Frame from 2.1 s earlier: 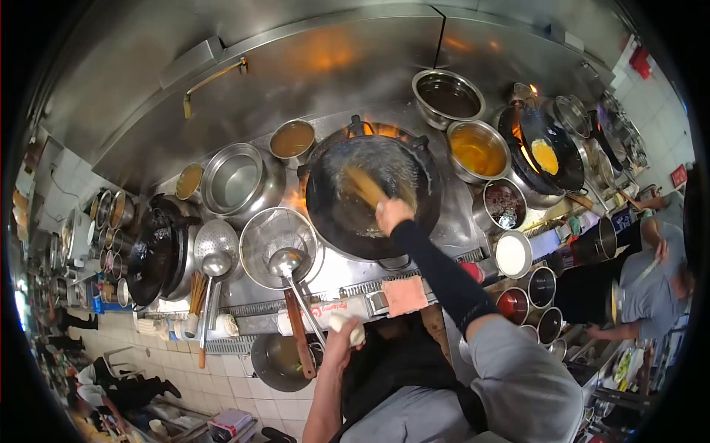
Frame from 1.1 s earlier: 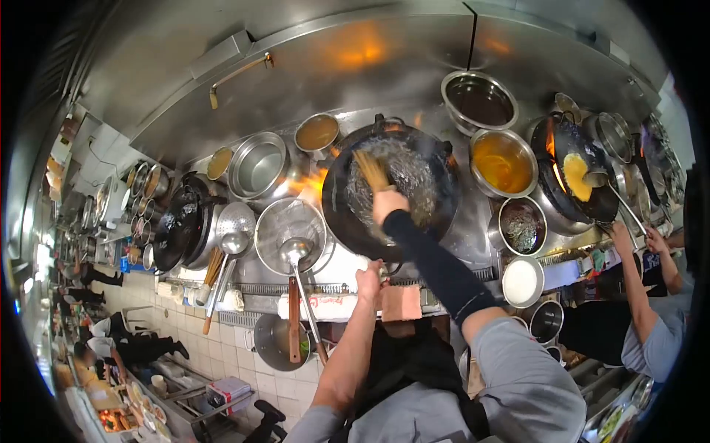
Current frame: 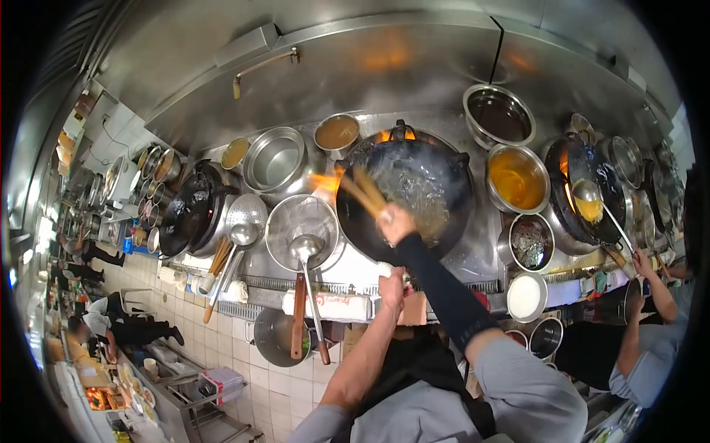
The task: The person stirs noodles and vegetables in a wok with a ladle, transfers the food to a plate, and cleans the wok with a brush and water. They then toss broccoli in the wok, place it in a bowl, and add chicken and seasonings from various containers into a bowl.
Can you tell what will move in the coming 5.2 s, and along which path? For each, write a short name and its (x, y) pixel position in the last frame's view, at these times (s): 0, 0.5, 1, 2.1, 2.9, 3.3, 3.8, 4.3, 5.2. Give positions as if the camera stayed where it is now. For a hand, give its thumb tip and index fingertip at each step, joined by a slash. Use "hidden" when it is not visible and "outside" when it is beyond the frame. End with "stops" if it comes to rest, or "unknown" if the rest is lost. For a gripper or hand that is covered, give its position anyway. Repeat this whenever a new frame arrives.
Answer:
black wok: (404, 199) (402, 200) (403, 202) (402, 201) (398, 216) (402, 220) (422, 207) (427, 214) (401, 201)
bamboo wok brush: (369, 198) (383, 234) (415, 231) (411, 236) (473, 263) (479, 306) (474, 283) (456, 285) (475, 282)
white cloth: (385, 269) (386, 270) (385, 270) (384, 271) (364, 286) (372, 290) (392, 287) (392, 309) (382, 271)
left hand: (402, 267)/(401, 272) (403, 269)/(400, 270) (402, 267)/(400, 270) (401, 268)/(403, 272) (380, 286)/(379, 285) (388, 293)/(385, 288) (407, 291)/(397, 282) (406, 308)/(388, 295) (395, 262)/(397, 270)
right hand: (380, 219)/(386, 212) (397, 256)/(399, 246) (429, 253)/(429, 245) (427, 261)/(429, 252) (497, 291)/(494, 279) (497, 322)/(488, 317) (490, 281)/(474, 284) (467, 284)/(456, 286) (335, 347)/(335, 342)

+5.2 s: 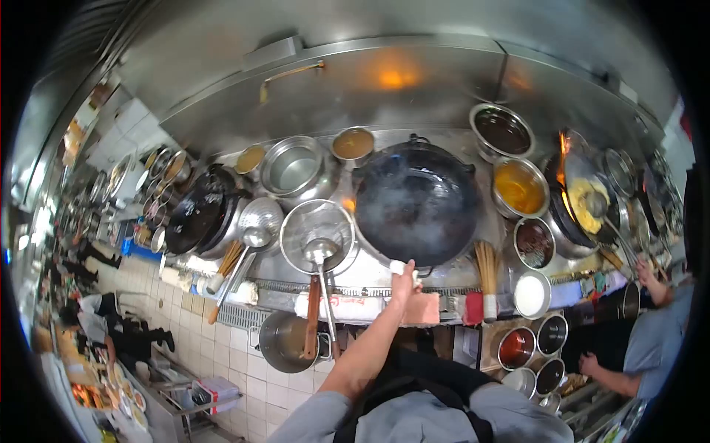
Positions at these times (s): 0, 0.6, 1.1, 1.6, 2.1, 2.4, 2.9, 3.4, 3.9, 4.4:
bamboo wok brush: (487, 279) (487, 279) (487, 279) (487, 279) (487, 279) (487, 279) (487, 279) (487, 279) (490, 275) (426, 235)
long steel ladle: (325, 288) (309, 195) (315, 175) (421, 220) (310, 176) (290, 185) (375, 182) (390, 237) (332, 261) (326, 278)
white cloth: (399, 269) (251, 349) (266, 355) (283, 316) (280, 334) (273, 351) (291, 320) (388, 290) (344, 320) (351, 311)
left hand: (412, 260)/(414, 269) (256, 340)/(261, 342) (273, 349)/(277, 351) (291, 310)/(294, 316) (287, 329)/(290, 334) (278, 344)/(283, 346) (300, 316)/(305, 314) (381, 278)/(398, 281) (362, 320)/(353, 315) (368, 308)/(366, 307)
right hand: (352, 344)/(350, 341) (320, 227)/(323, 220) (326, 197)/(321, 201) (429, 232)/(431, 237) (324, 216)/(329, 209) (293, 188)/(296, 190) (394, 205)/(391, 211) (389, 303)/(395, 294) (483, 302)/(497, 285) (444, 248)/(443, 242)

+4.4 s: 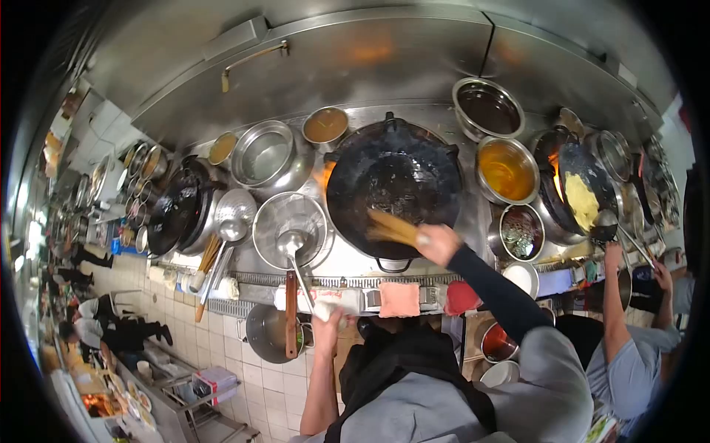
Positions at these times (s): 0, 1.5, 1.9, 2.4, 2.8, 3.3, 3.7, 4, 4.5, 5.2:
bamboo wok brush: (399, 230) (384, 174) (411, 161) (400, 163) (420, 187) (448, 206) (400, 220) (373, 178) (362, 192) (376, 232)
white cloth: (324, 310) (383, 266) (382, 265) (384, 265) (382, 265) stops
left hand: (341, 307)/(340, 305) (396, 259)/(398, 261) (396, 260)/(398, 262) (399, 260)/(401, 262) (396, 262)/(399, 264) (396, 257)/(398, 260) (396, 260)/(400, 264) (397, 264)/(401, 268) (396, 258)/(400, 262) (394, 259)/(394, 261)
right hand: (420, 243)/(419, 236) (395, 196)/(400, 199) (424, 185)/(427, 183) (413, 188)/(416, 187) (433, 210)/(430, 205) (458, 225)/(459, 215) (416, 241)/(417, 236) (381, 208)/(384, 203) (381, 207)/(385, 202) (394, 249)/(395, 239)

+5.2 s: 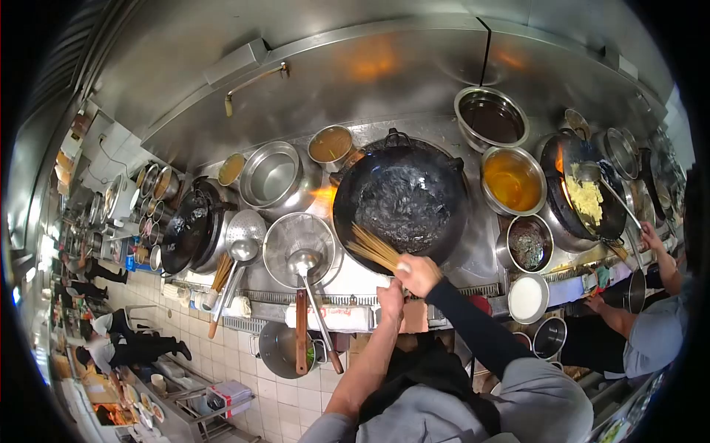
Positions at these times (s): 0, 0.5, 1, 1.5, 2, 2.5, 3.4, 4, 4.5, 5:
black wok: (399, 208) (399, 208) (398, 208) (399, 210) (401, 212) (399, 214) (395, 238) (419, 228) (427, 237) (394, 223)
bamboo wok brush: (379, 253) (412, 250) (436, 244) (428, 236) (425, 254) (411, 245) (490, 254) (465, 289) (450, 287) (483, 275)
white cloth: (384, 282) (384, 282) (385, 281) (387, 283) (387, 281) (386, 280) (356, 309) (374, 293) (380, 328) (362, 290)
left hand: (400, 277)/(400, 279) (400, 277)/(398, 276) (401, 277)/(399, 276) (403, 277)/(401, 278) (403, 279)/(405, 282) (402, 278)/(406, 281) (376, 310)/(373, 304) (395, 305)/(381, 293) (400, 329)/(381, 317) (380, 290)/(378, 290)
right hand: (398, 269)/(399, 258) (429, 265)/(428, 258) (452, 265)/(452, 259) (444, 258)/(444, 251) (444, 277)/(445, 274) (431, 266)/(432, 265) (515, 287)/(516, 269) (477, 297)/(473, 297) (454, 287)/(452, 287) (479, 323)/(488, 306)

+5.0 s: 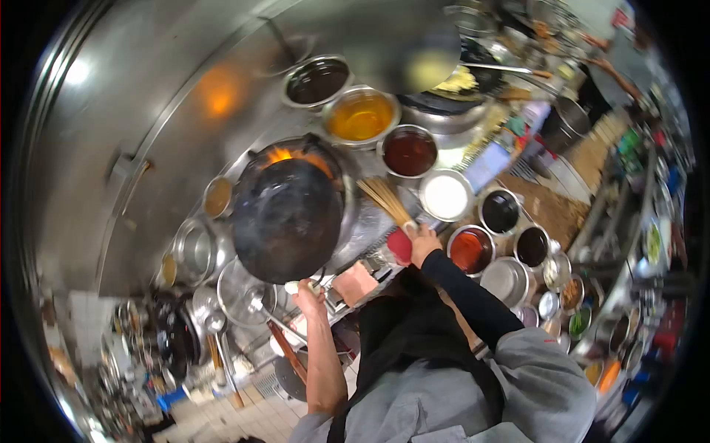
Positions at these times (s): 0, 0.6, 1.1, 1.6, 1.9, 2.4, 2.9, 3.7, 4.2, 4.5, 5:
black wok: (287, 220) (305, 209) (305, 187) (292, 204) stops
long steel ladle: (277, 321) (277, 321) (277, 321) (277, 321) (277, 321) (275, 315) (207, 257) (281, 213) (254, 210) (211, 251) (205, 244)
white cloth: (294, 288) (363, 278) (352, 269) (355, 283) stops
small steel bowl (broccoli bowl): hidden (554, 420) (552, 421) (541, 396) (425, 372) (243, 405) (246, 399) (220, 264) (179, 292) (218, 375) (232, 397)
broccoli florets: hidden (553, 421) (550, 420) (535, 388) (424, 343) (256, 394) (267, 393) (264, 240) (288, 214) stops
left hand: (306, 278)/(306, 279) (378, 290)/(359, 276) (355, 276)/(339, 262) (481, 378)/(482, 363) (395, 369)/(394, 367) (257, 414)/(261, 416) (266, 415)/(270, 417) (243, 261)/(243, 265) (208, 298)/(211, 301) (241, 388)/(246, 390) (251, 410)/(257, 413)
right hand: (412, 247)/(409, 228) (446, 361)/(448, 359) (537, 422)/(534, 421) (532, 407)/(531, 409) (446, 360)/(449, 362) (304, 356)/(311, 354) (209, 280)/(211, 283) (279, 221)/(285, 223) (280, 264)/(278, 248) (223, 278)/(225, 273) (211, 264)/(209, 269)

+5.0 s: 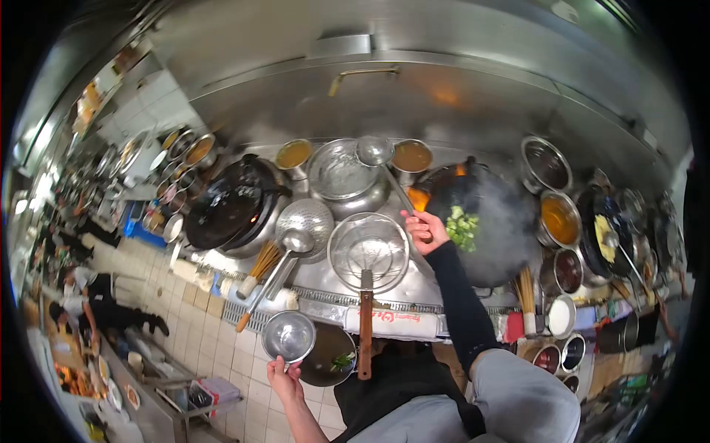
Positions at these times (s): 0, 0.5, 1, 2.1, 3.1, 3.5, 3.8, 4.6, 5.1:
long steel ladle: (393, 183) (500, 211) (366, 192) (424, 269) hidden hidden hidden (411, 329) (411, 329)
small steel bowl (broccoli bowl): (288, 337) (332, 288) (300, 317) (354, 297) outside outside stops
steel bowl of chicken pieces: outside outside outside outside outside outside outside outside (540, 422)
left hand: (276, 357)/(278, 363) (310, 303)/(310, 309) (283, 338)/(283, 342) (329, 317)/(328, 320) outside outside outside outside (527, 408)/(527, 405)
right hand: (416, 211)/(407, 212) (505, 256)/(509, 262) (377, 223)/(383, 225) (438, 338)/(446, 316) outside outside outside outside (558, 419)/(560, 413)

